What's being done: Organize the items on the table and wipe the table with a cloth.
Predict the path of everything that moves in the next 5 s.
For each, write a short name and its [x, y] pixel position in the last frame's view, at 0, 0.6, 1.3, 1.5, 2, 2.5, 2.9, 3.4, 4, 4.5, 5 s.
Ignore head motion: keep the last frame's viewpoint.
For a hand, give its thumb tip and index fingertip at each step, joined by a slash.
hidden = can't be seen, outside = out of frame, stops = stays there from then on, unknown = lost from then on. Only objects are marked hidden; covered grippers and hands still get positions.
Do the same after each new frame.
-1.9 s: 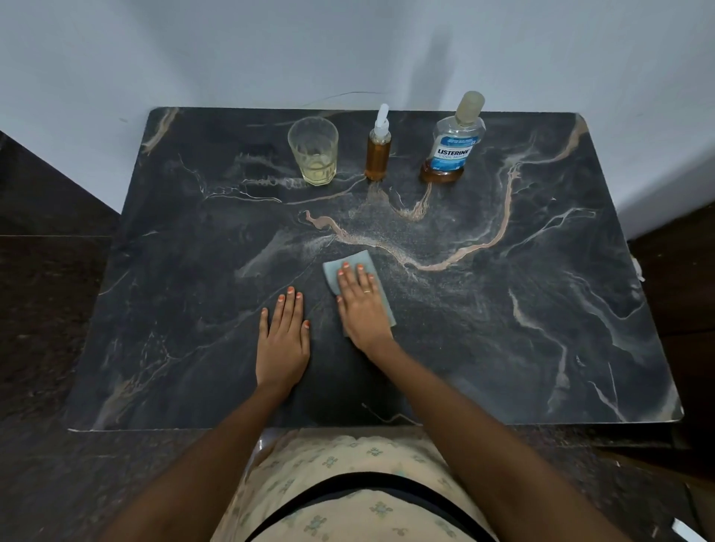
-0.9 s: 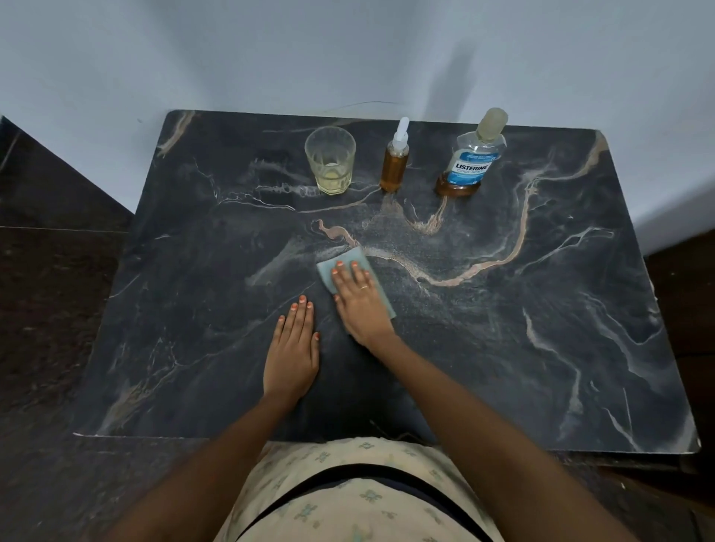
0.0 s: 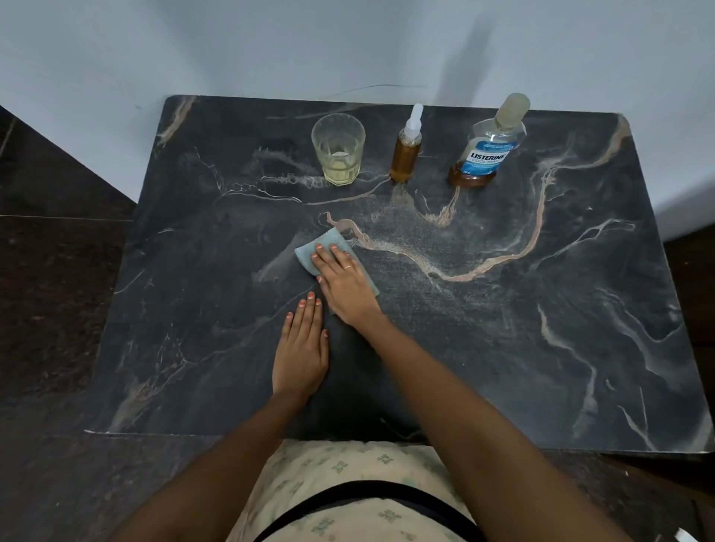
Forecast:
light blue folded cloth: [336, 269] [506, 279] [475, 330] [510, 325] [386, 354] [443, 348] [392, 371] [506, 358] [437, 379] [522, 340] [455, 337]
right hand: [321, 278]/[315, 255] [491, 274]/[501, 251] [458, 337]/[456, 311] [493, 317]/[500, 295] [374, 376]/[365, 349] [425, 357]/[422, 331] [381, 391]/[372, 363] [488, 359]/[489, 329] [425, 397]/[417, 364] [502, 333]/[512, 310] [437, 341]/[436, 312]

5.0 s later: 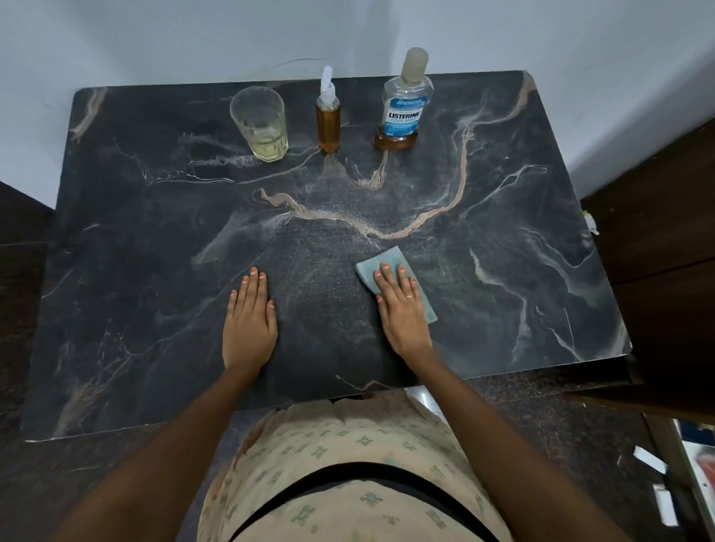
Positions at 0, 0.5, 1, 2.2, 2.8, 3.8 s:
light blue folded cloth: [397, 288] [464, 267] [390, 248] [307, 219] [351, 229] [311, 283]
left hand: [272, 301]/[260, 275] [271, 302]/[259, 275] [272, 301]/[259, 275] [270, 301]/[259, 277] [271, 300]/[256, 274] [298, 282]/[281, 268]
right hand: [380, 294]/[378, 269] [448, 264]/[455, 241] [374, 247]/[376, 226] [292, 226]/[288, 202] [341, 243]/[329, 227] [333, 278]/[323, 258]

